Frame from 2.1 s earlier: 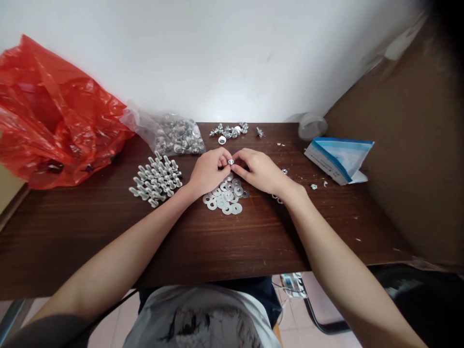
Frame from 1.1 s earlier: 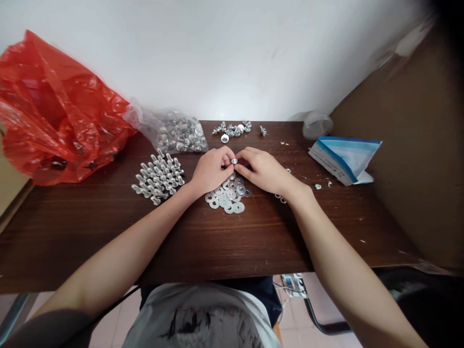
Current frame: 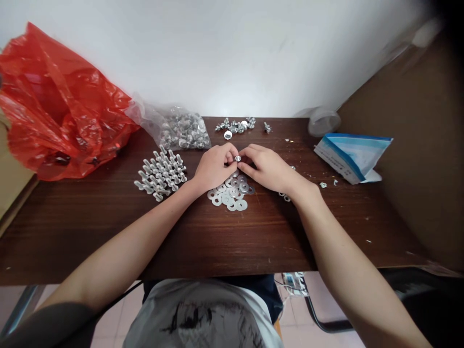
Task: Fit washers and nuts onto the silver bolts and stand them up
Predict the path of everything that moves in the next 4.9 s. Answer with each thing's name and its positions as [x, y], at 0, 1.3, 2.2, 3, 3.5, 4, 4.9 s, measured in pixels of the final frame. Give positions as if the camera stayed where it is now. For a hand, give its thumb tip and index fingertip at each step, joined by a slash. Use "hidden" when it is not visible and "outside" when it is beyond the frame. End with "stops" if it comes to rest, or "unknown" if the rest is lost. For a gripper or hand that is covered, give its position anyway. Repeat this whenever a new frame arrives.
silver bolt with washer: [236, 159] [236, 154] [234, 150] [234, 153] stops
small silver nut: [238, 159] [238, 153] [237, 148] [238, 151] [238, 154] stops
left hand: [234, 164]/[237, 160] [235, 159]/[238, 156] [233, 155]/[235, 151] [235, 157]/[237, 156] stops
right hand: [239, 165]/[237, 163] [239, 163]/[239, 160] [239, 157]/[236, 154] [237, 155]/[240, 159] [237, 154]/[244, 164] [238, 157]/[244, 166] [239, 158]/[243, 164]

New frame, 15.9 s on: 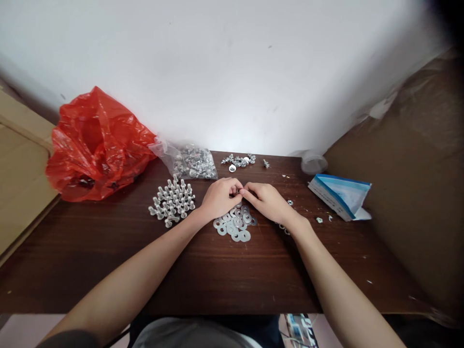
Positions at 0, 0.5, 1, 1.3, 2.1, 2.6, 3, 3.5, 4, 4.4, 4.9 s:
silver bolt with washer: [237, 191] [237, 191] [237, 192] [238, 191] [237, 191] [237, 190] [237, 190] [233, 187] [223, 179] stops
small silver nut: [241, 190] [241, 190] [241, 191] [241, 190] [241, 190] [240, 189] [240, 188] [236, 186] [227, 178] stops
left hand: [239, 194]/[243, 193] [239, 195]/[242, 193] [240, 195]/[243, 193] [240, 195]/[242, 193] [239, 194]/[242, 193] [239, 193]/[242, 192] [239, 192]/[241, 192] [238, 188]/[238, 189] [229, 180]/[229, 180] [229, 183]/[227, 182] [229, 182]/[226, 183]
right hand: [242, 191]/[249, 200] [242, 191]/[249, 200] [241, 191]/[249, 200] [242, 190]/[249, 201] [242, 189]/[248, 196] [241, 189]/[245, 194] [240, 188]/[247, 197] [238, 183]/[244, 196] [230, 167]/[231, 186] [228, 168]/[233, 189] [228, 169]/[227, 185]

